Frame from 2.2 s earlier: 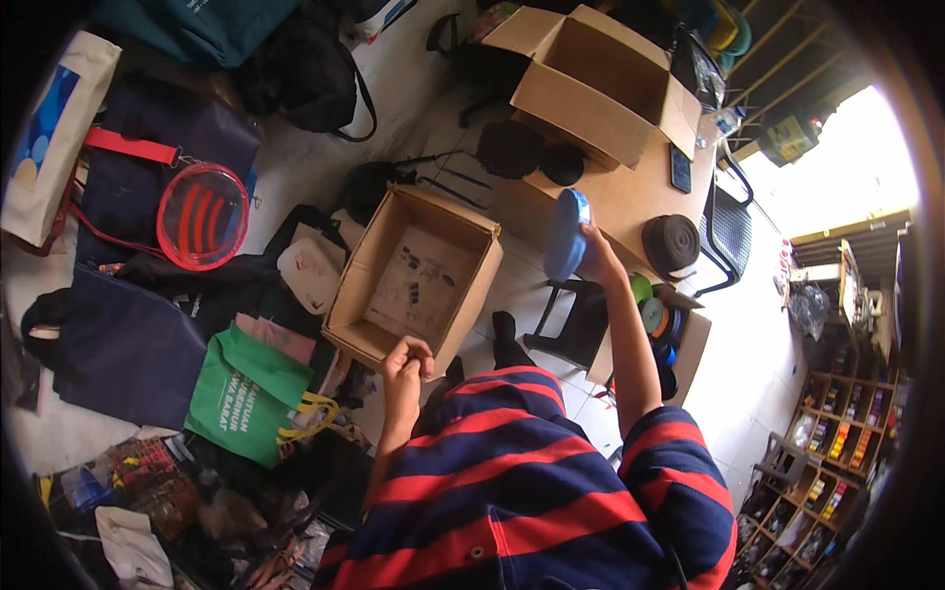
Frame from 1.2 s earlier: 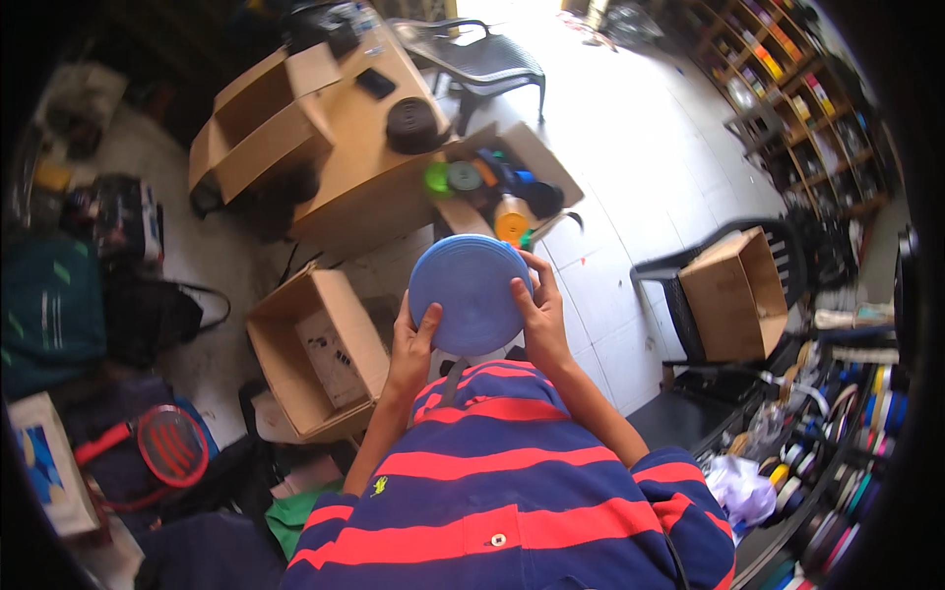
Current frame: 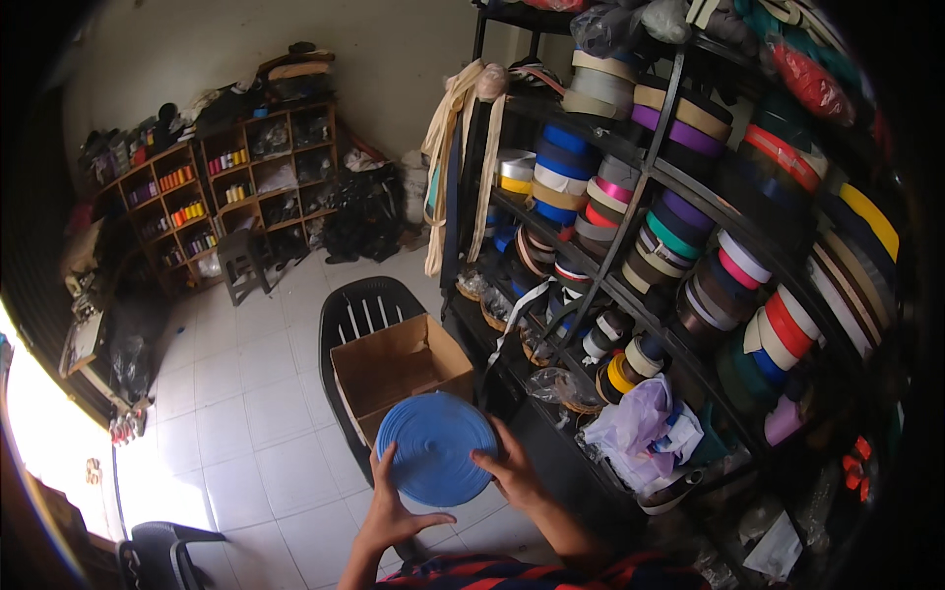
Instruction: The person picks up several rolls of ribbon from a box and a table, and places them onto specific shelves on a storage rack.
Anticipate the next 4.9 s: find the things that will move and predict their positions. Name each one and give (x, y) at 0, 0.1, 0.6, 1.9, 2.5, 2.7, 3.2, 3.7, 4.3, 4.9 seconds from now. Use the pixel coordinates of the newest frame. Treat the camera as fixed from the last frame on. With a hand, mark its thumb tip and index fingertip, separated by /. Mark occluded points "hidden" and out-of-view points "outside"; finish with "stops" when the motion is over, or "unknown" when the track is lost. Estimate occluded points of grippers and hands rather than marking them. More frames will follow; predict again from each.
light blue ribbon roll: (436, 448) (434, 426) (475, 213) (598, 42) (599, 44) (601, 45) hidden hidden hidden hidden
left hand: (449, 520)/(389, 446) (442, 484)/(400, 420) (450, 228)/(447, 202) (582, 31)/(580, 22) (587, 34)/(592, 23) (586, 37)/(590, 28) (531, 151)/(538, 137) (564, 364)/(559, 373) outside outside
right hand: (473, 455)/(472, 419) (473, 430)/(475, 396) (568, 262)/(559, 241) (582, 242)/(579, 228) (575, 248)/(570, 235) (573, 252)/(568, 239) (565, 323)/(563, 317) (584, 411)/(574, 413) outside outside

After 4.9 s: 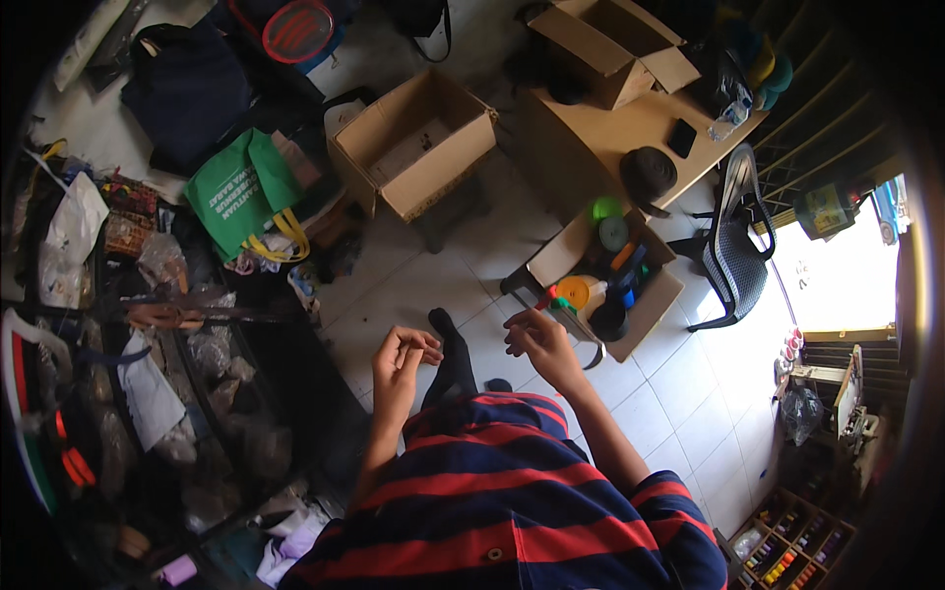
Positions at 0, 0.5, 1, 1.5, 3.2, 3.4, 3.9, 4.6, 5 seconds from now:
large black patterned ribbon roll: (527, 68) (527, 68) (527, 68) (536, 87) (195, 201) (175, 251) (175, 254) (194, 161) (193, 139)
left hand: (422, 340)/(424, 343) (358, 218)/(363, 218) (356, 169)/(358, 170) (388, 124)/(390, 125) (186, 213)/(179, 219) (165, 289)/(169, 295) (173, 290)/(167, 299) (198, 206)/(192, 212) (194, 195)/(191, 206)
right hand: (514, 326)/(510, 325) (464, 205)/(461, 206) (513, 108)/(509, 117) (531, 102)/(522, 109) (246, 184)/(231, 171) (221, 234)/(203, 224) (215, 246)/(202, 238) (225, 179)/(216, 184) (232, 170)/(221, 171)

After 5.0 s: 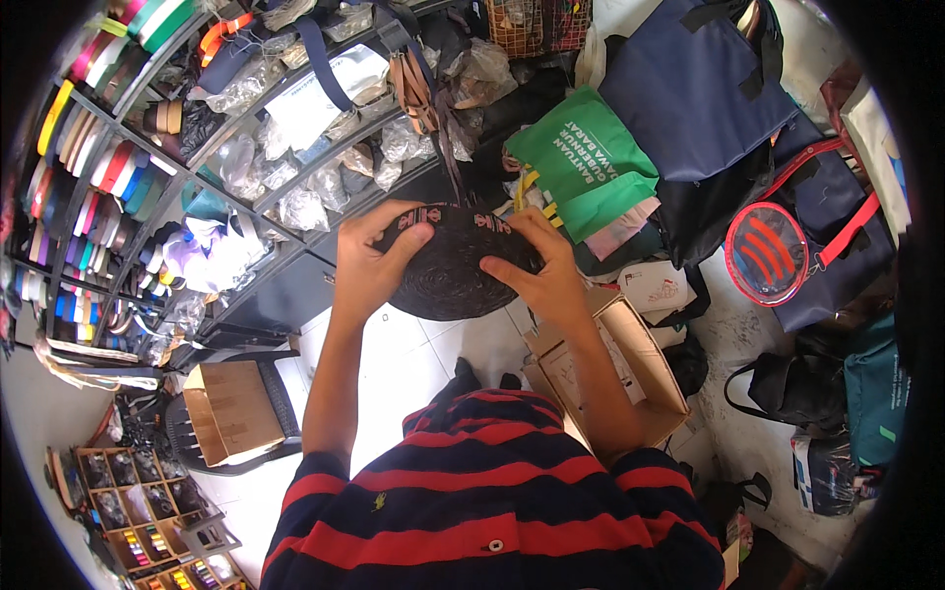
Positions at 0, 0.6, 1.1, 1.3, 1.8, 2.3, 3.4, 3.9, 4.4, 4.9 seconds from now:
large black patterned ribbon roll: (453, 261) (434, 273) (443, 269) (444, 264) (454, 294) (384, 325) (193, 343) (151, 318) (128, 322) (66, 335)
left hand: (429, 226)/(426, 213) (411, 244)/(404, 229) (411, 240)/(405, 222) (418, 239)/(413, 221) (435, 271)/(428, 257) (371, 292)/(369, 282) (171, 344)/(183, 338) (133, 326)/(138, 323) (112, 346)/(117, 339) (65, 351)/(66, 352)
right hand: (481, 266)/(496, 236) (501, 258)/(496, 230) (500, 259)/(509, 234) (507, 251)/(513, 231) (491, 268)/(492, 244) (412, 278)/(404, 267) (193, 319)/(185, 308) (147, 291)/(146, 284) (136, 305)/(128, 289) (61, 321)/(56, 306)

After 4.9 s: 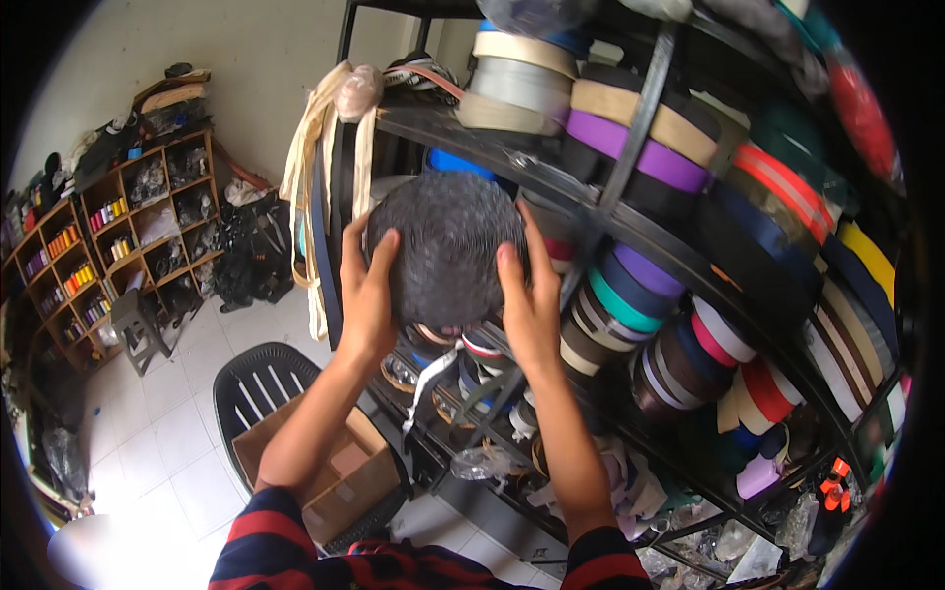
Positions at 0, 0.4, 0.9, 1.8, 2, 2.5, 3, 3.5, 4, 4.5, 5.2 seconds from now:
large black patterned ribbon roll: (447, 249) (425, 115) (638, 130) (686, 93) (682, 88) (667, 80) (660, 85) (652, 82) hidden hidden hidden
left hand: (392, 233)/(379, 216) (385, 103)/(386, 96) (590, 59)/(641, 101) (634, 64)/(641, 62) (640, 57)/(636, 57) (629, 49)/(615, 47) (621, 59)/(612, 51) (599, 69)/(595, 40) (535, 206)/(553, 180) (506, 443)/(515, 440) outside
right hand: (501, 245)/(525, 205) (458, 113)/(485, 85) (677, 211)/(750, 179) (713, 93)/(734, 105) (708, 81)/(723, 92) (689, 71)/(690, 93) (727, 86)/(732, 98) (732, 138)/(739, 122) (664, 284)/(673, 252) (609, 538)/(617, 528) outside

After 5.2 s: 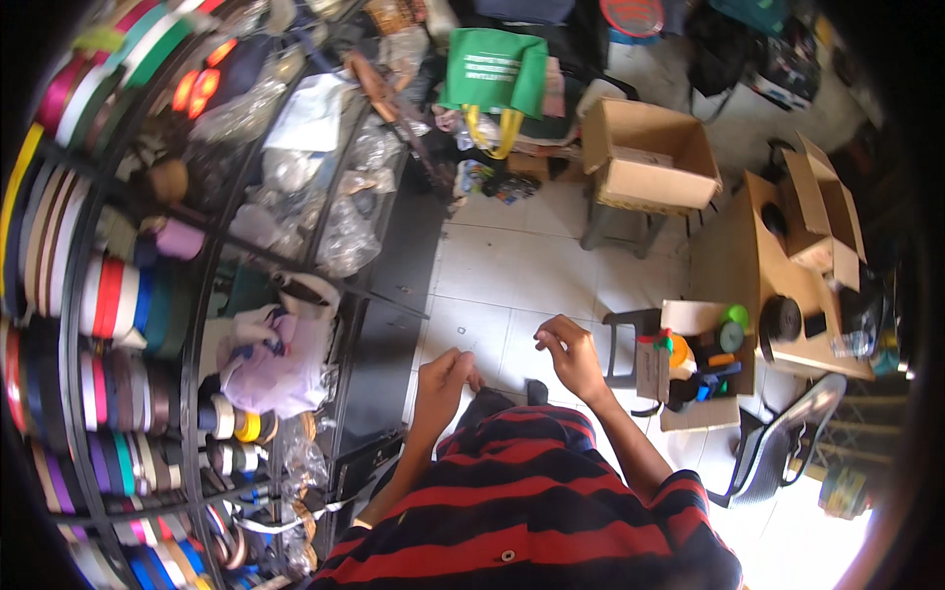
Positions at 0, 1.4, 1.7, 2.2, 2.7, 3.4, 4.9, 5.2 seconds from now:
lime green ribbon roll: (737, 316) (737, 316) (737, 316) (737, 316) (729, 317) (750, 313) (462, 330) (480, 342)
left hand: (468, 356)/(474, 374) (609, 187)/(588, 204) (672, 212)/(662, 220) (717, 254)/(709, 257) (738, 250)/(730, 249) (729, 292)/(717, 291) (468, 360)/(453, 377) (469, 368)/(457, 372)
right hand: (542, 334)/(541, 339) (628, 283)/(630, 281) (675, 307)/(677, 308) (712, 320)/(737, 332) (703, 332)/(736, 327) (723, 306)/(744, 335) (451, 326)/(434, 336) (468, 341)/(445, 350)

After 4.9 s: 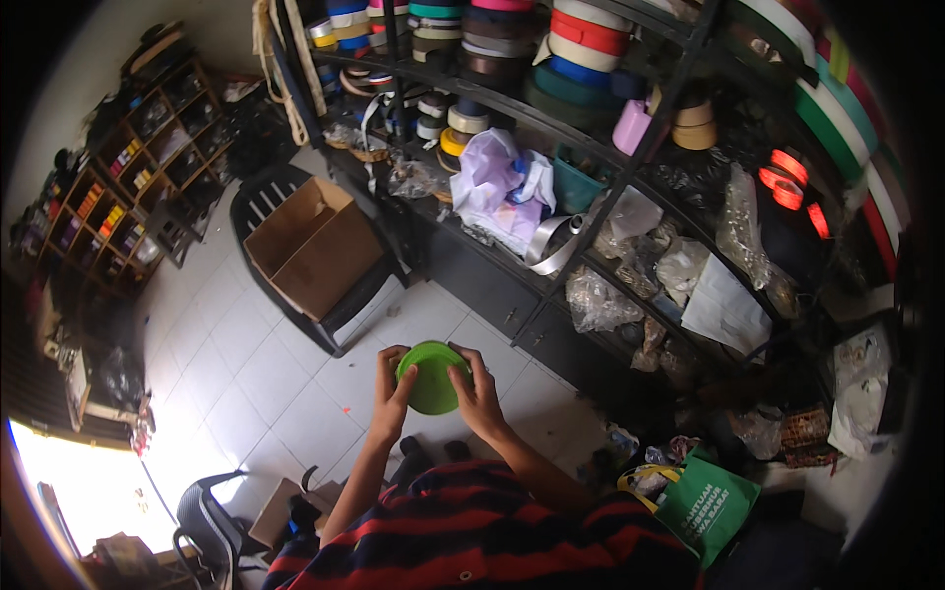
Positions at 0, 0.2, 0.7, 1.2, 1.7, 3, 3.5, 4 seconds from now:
lime green ribbon roll: (433, 378) (412, 387) (398, 359) (472, 297) (497, 213) (431, 60) (436, 80) (502, 176)
small black ribbon roll: hidden hidden hidden hidden hidden (409, 38) (430, 47) (452, 66)
left hand: (413, 368)/(409, 348) (405, 365)/(410, 354) (386, 334)/(410, 332) (457, 307)/(463, 285) (462, 239)/(456, 213) (411, 53)/(419, 27) (428, 59)/(441, 32) (449, 79)/(453, 55)
right hand: (450, 368)/(451, 350) (428, 376)/(431, 354) (395, 402)/(426, 328) (465, 325)/(510, 285) (485, 243)/(517, 216) (424, 84)/(463, 63) (427, 103)/(475, 90) (484, 196)/(540, 208)

